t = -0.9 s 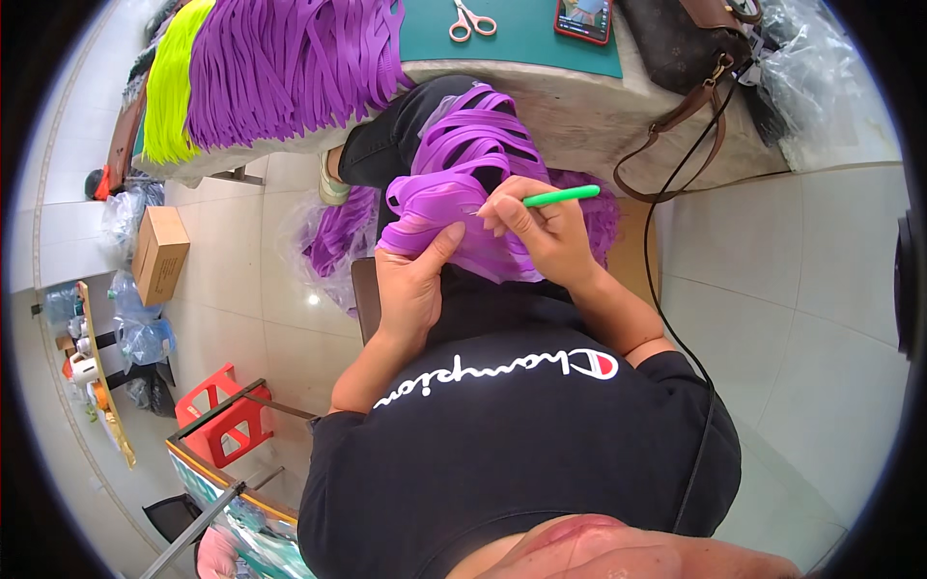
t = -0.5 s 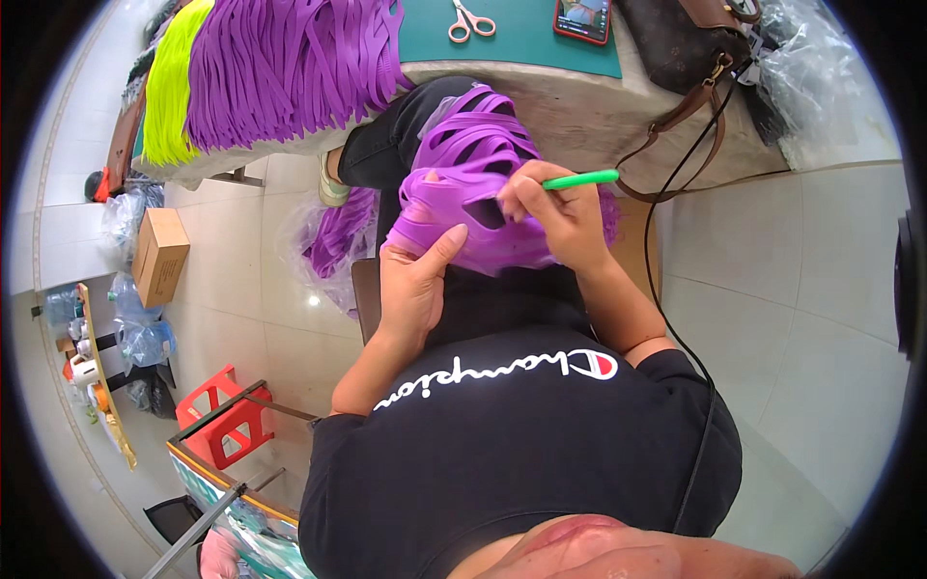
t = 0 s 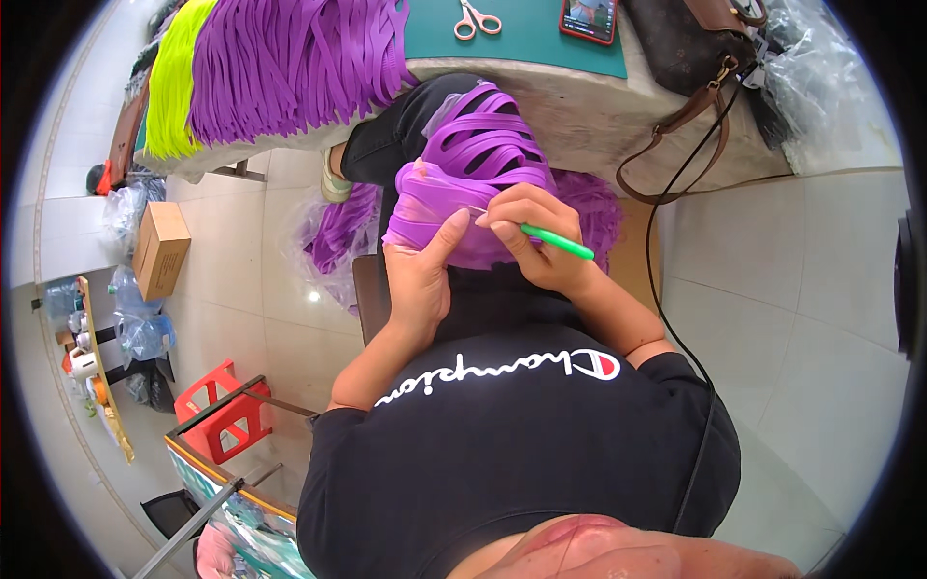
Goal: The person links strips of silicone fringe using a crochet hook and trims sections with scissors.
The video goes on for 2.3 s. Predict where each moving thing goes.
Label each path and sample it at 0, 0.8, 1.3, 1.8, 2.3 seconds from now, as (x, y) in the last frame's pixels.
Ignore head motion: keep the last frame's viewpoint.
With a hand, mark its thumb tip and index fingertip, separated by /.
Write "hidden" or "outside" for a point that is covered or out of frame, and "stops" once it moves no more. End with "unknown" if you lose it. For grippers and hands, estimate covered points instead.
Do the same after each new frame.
green-handled crochet hook: (536, 233) (532, 221) (527, 214) (543, 211) (541, 237)
right hand: (494, 223)/(494, 219) (504, 218)/(505, 219) (477, 200)/(507, 199) (480, 210)/(516, 202) (490, 217)/(530, 213)

